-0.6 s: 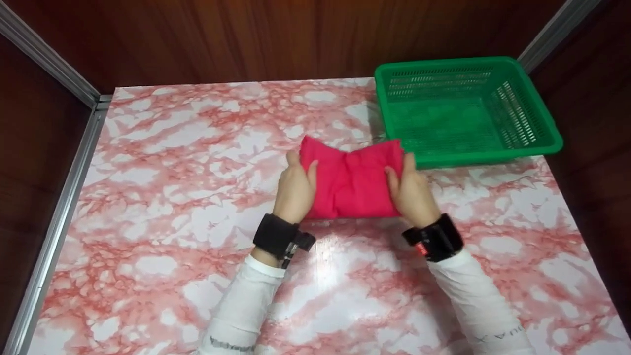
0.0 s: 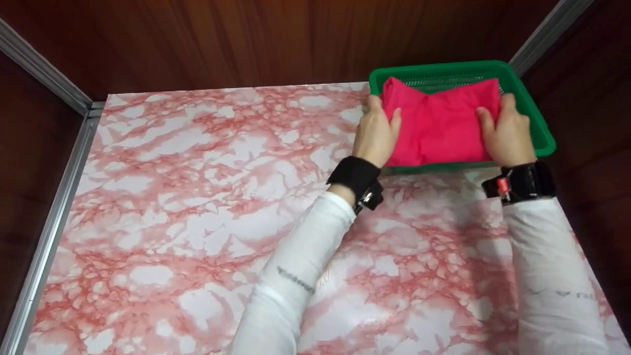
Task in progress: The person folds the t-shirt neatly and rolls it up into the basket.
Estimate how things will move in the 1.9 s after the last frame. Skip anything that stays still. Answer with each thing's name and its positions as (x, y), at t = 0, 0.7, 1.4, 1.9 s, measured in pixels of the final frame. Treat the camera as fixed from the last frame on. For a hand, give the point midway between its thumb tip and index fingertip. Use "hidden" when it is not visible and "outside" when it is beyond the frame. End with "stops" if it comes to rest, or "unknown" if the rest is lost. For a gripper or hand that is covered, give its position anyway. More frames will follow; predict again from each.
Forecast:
folded pink-red t-shirt: (441, 124) (463, 124) (443, 131) hidden
left hand: (395, 103) (433, 106) (414, 116) unknown
right hand: (493, 102) (500, 102) (478, 120) unknown

